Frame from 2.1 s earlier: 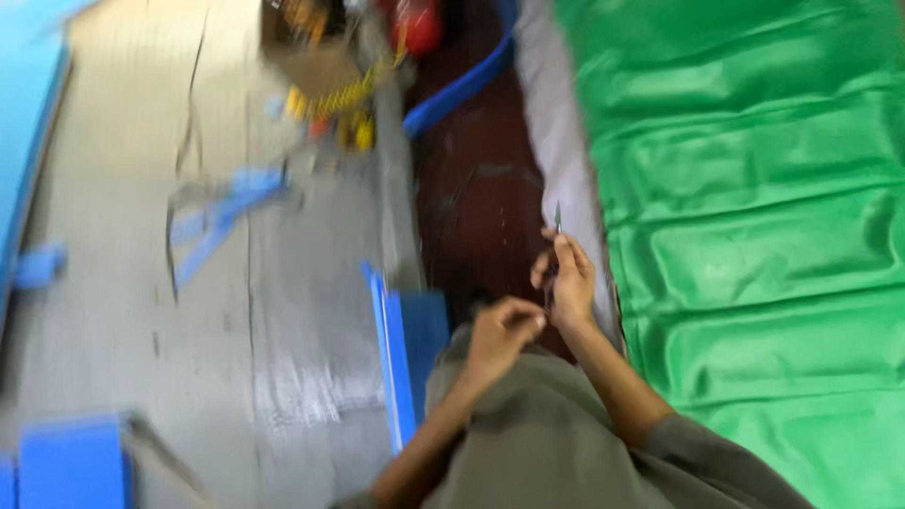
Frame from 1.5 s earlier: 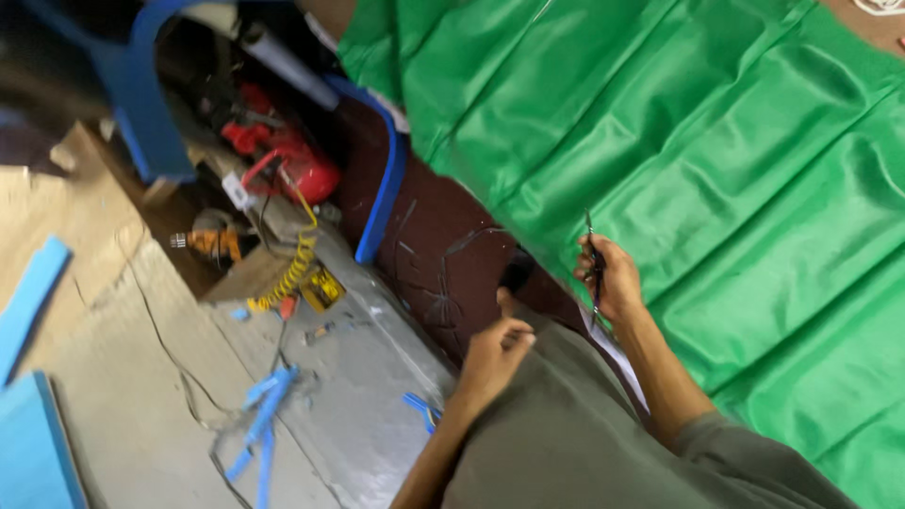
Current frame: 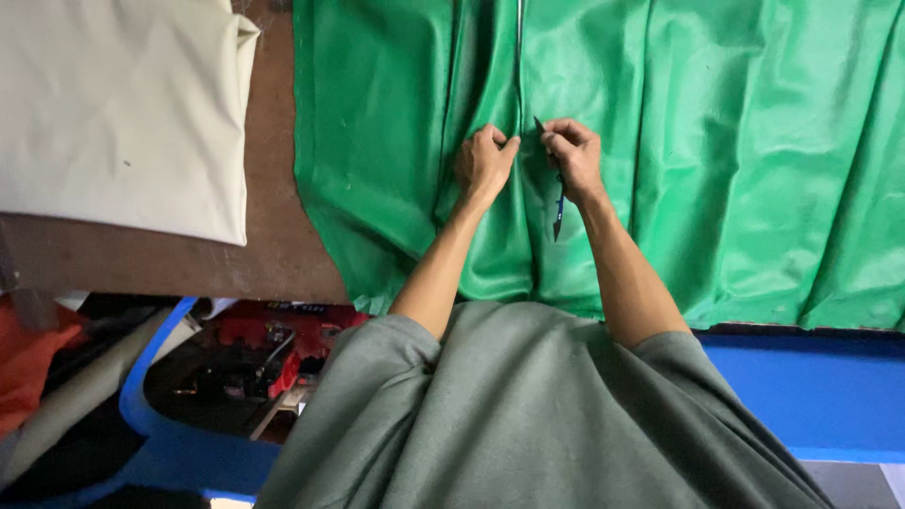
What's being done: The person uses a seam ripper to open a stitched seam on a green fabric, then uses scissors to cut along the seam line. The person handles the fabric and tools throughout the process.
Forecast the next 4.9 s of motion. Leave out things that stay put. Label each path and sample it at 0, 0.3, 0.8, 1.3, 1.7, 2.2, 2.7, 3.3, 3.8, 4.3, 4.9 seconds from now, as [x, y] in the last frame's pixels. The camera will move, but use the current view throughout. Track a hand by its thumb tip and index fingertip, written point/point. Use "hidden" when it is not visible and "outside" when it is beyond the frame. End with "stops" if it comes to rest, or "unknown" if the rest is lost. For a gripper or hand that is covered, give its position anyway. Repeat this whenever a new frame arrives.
green vinyl fabric sheet: [608, 141] [608, 150] [606, 162] [604, 169] [602, 173] [601, 180] [595, 181] [603, 185] [597, 189] [593, 192] [588, 194]
blue-handled seam ripper blade: [559, 191] [559, 192] [555, 196] [554, 200] [559, 203] [554, 204] [554, 204] [562, 199] [551, 217] [557, 225] [558, 227]
left hand: [519, 137]/[503, 142] [514, 137]/[502, 142] [511, 140]/[503, 150] [514, 143]/[506, 154] [512, 144]/[504, 156] [513, 146]/[505, 157] [509, 148]/[501, 159] [511, 158]/[492, 166] [511, 173]/[504, 181] [507, 175]/[501, 183] [497, 177]/[491, 184]
right hand: [545, 133]/[539, 127] [542, 136]/[534, 126] [531, 146]/[530, 141] [528, 158]/[529, 152] [530, 162]/[530, 158] [527, 161]/[528, 157] [524, 163]/[526, 156] [537, 156]/[537, 149] [526, 176]/[528, 170] [523, 186]/[523, 182] [524, 190]/[521, 184]

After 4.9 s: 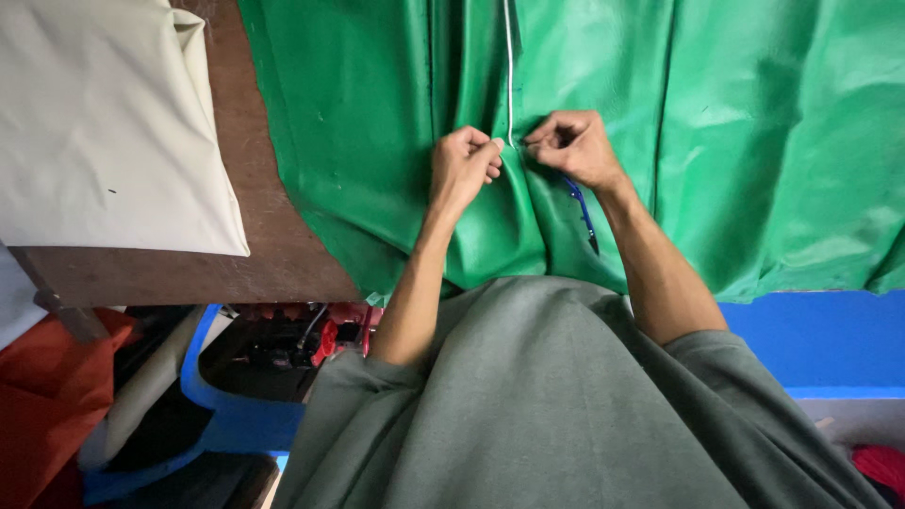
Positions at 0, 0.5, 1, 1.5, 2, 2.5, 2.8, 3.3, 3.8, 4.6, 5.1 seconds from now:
green vinyl fabric sheet: [617, 127] [615, 132] [622, 125] [617, 132] [616, 134] [614, 137] [621, 137] [615, 137] [616, 142] stops
blue-handled seam ripper blade: [575, 191] [576, 193] [570, 194] [563, 202] [573, 205] [566, 207] [577, 199] [558, 217] [555, 219] [570, 221] [560, 223]
left hand: [501, 139]/[496, 146] [503, 139]/[496, 148] [518, 152]/[503, 162] [512, 154]/[503, 161] [502, 156]/[496, 163] [504, 157]/[496, 165] [505, 158]/[494, 167] [511, 170]/[497, 179] stops
right hand: [534, 151]/[530, 144] [532, 157]/[529, 151] [538, 144]/[541, 135] [529, 157]/[530, 151] [534, 165]/[532, 158] [530, 169]/[527, 163] [542, 152]/[539, 141] [529, 171]/[530, 163] [527, 172]/[529, 165] [532, 178]/[532, 172] [528, 182]/[529, 176]

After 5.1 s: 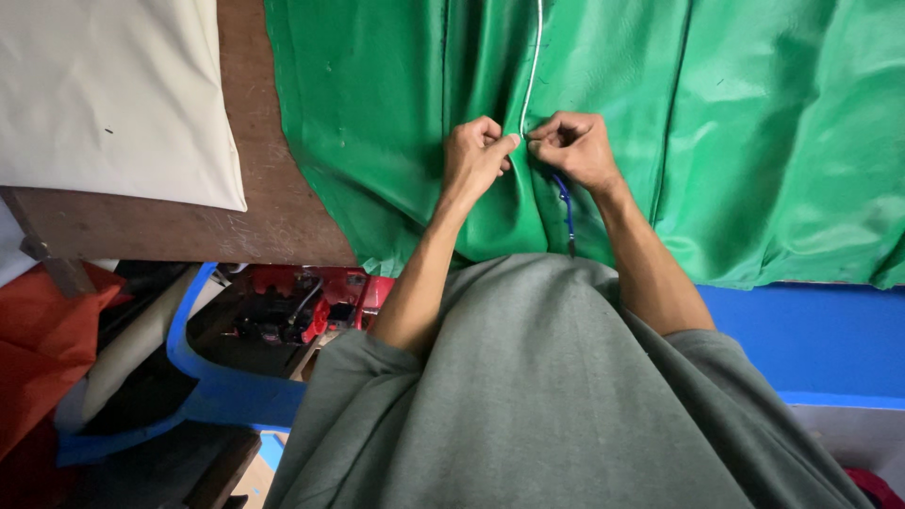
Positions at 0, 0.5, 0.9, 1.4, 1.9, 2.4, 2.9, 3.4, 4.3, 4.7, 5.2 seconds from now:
green vinyl fabric sheet: [625, 113] [635, 109] [618, 118] [620, 119] [616, 118] [621, 117] [619, 120] [617, 131] stops
blue-handled seam ripper blade: [564, 192] [581, 184] [561, 203] [561, 204] [573, 206] [570, 212] [572, 213] [573, 213] [575, 188] [562, 222] [549, 222]
left hand: [514, 136]/[504, 143] [533, 154]/[507, 158] [512, 160]/[497, 169] [515, 158]/[502, 170] [506, 158]/[493, 166] [516, 161]/[498, 174] [514, 162]/[500, 175] [510, 157]/[497, 170] [513, 165]/[481, 162] [506, 181]/[487, 170] [503, 173]/[482, 175]
right hand: [534, 148]/[535, 142] [554, 132]/[556, 122] [534, 155]/[536, 149] [530, 161]/[532, 154] [534, 164]/[535, 158] [537, 164]/[540, 156] [534, 165]/[536, 158] [534, 168]/[534, 162] [544, 139]/[542, 131] [540, 171]/[541, 164] [523, 172]/[524, 166]

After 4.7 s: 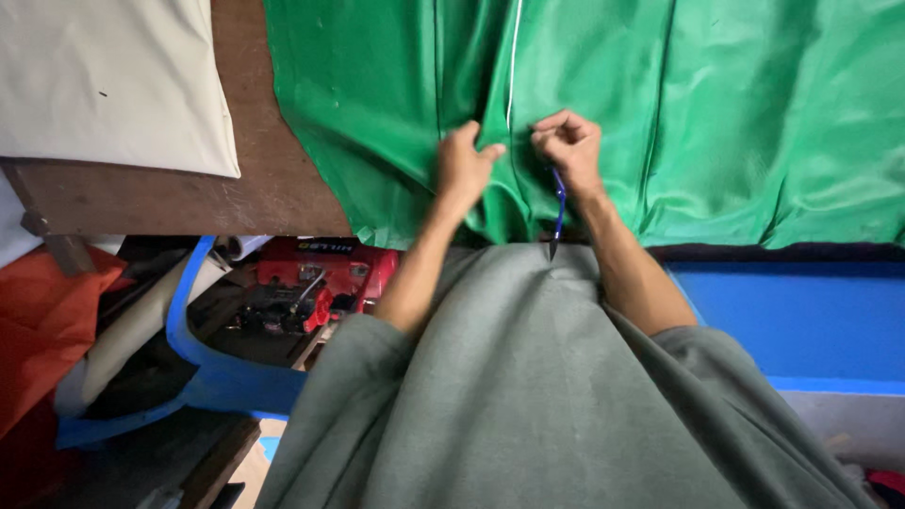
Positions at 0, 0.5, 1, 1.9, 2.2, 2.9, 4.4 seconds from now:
green vinyl fabric sheet: [614, 88] [611, 90] [608, 97] [604, 98] [602, 99] [599, 104] [607, 103]
blue-handled seam ripper blade: [560, 188] [548, 189] [547, 194] [542, 190] [531, 189] [538, 195] [545, 203]
left hand: [503, 147]/[483, 137] [499, 137]/[478, 141] [495, 137]/[477, 141] [482, 135]/[465, 146] [481, 135]/[465, 145] [475, 138]/[460, 146] [491, 147]/[473, 149]
right hand: [537, 135]/[538, 127] [519, 137]/[520, 131] [516, 145]/[516, 139] [510, 143]/[511, 137] [504, 141]/[505, 135] [503, 146]/[502, 141] [516, 153]/[513, 144]

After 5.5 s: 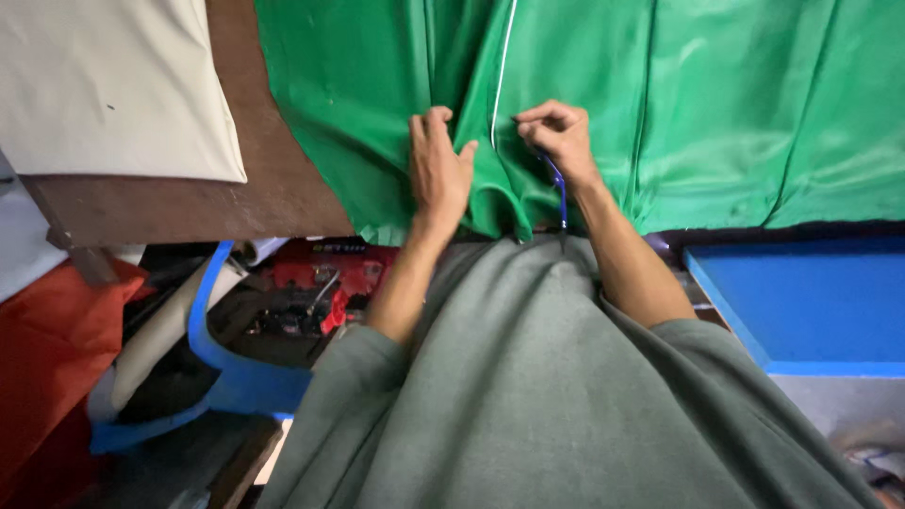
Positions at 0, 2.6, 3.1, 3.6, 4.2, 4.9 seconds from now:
green vinyl fabric sheet: [605, 82] [779, 8] [626, 59] [614, 68] [637, 49] [664, 43]
blue-handled seam ripper blade: [559, 178] [595, 163] [651, 160] [626, 164] [610, 156] [700, 146]
left hand: [472, 144]/[450, 122] outside [412, 181]/[359, 145] [434, 161]/[413, 142] [481, 179]/[469, 144] [478, 167]/[459, 135]
right hand: [524, 127]/[520, 118] [587, 101]/[582, 92] [646, 103]/[642, 100] [635, 98]/[634, 95] [630, 98]/[625, 95] [759, 86]/[747, 81]

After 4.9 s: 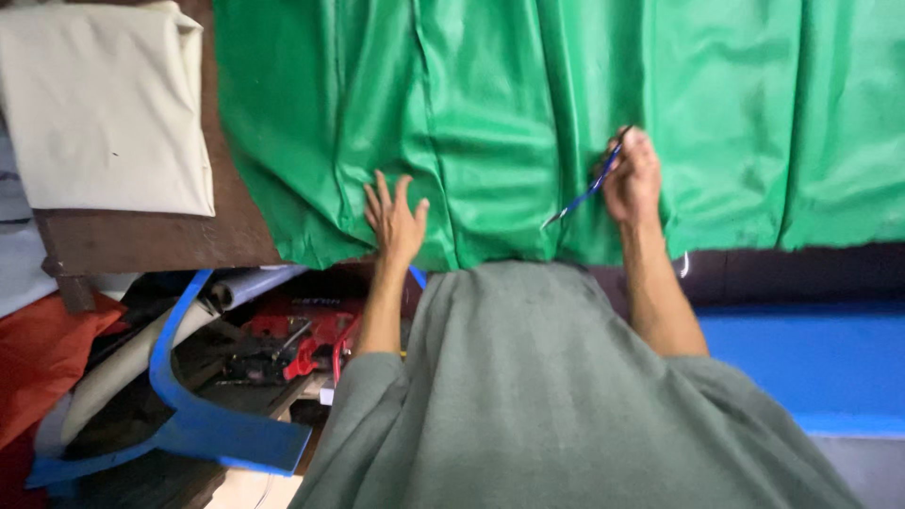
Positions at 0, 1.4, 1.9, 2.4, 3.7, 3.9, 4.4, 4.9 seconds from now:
green vinyl fabric sheet: [566, 106] [529, 154] [498, 146] [486, 145] [479, 149] [480, 147] [482, 149] [472, 142]
blue-handled seam ripper blade: [597, 181] [597, 268] [584, 269] [585, 294] [597, 286] [596, 285] [572, 312] [618, 304]
left hand: [423, 204]/[405, 176] [530, 257]/[542, 249] [528, 252]/[538, 244] [530, 248]/[540, 242] [527, 240]/[541, 247] [527, 249]/[541, 248] [527, 255]/[533, 250] [533, 275]/[543, 256]
right hand: [631, 131]/[623, 129] [579, 216]/[574, 219] [572, 223]/[569, 220] [574, 243]/[572, 242] [584, 240]/[579, 237] [583, 240]/[578, 238] [556, 265]/[556, 267] [629, 262]/[627, 264]

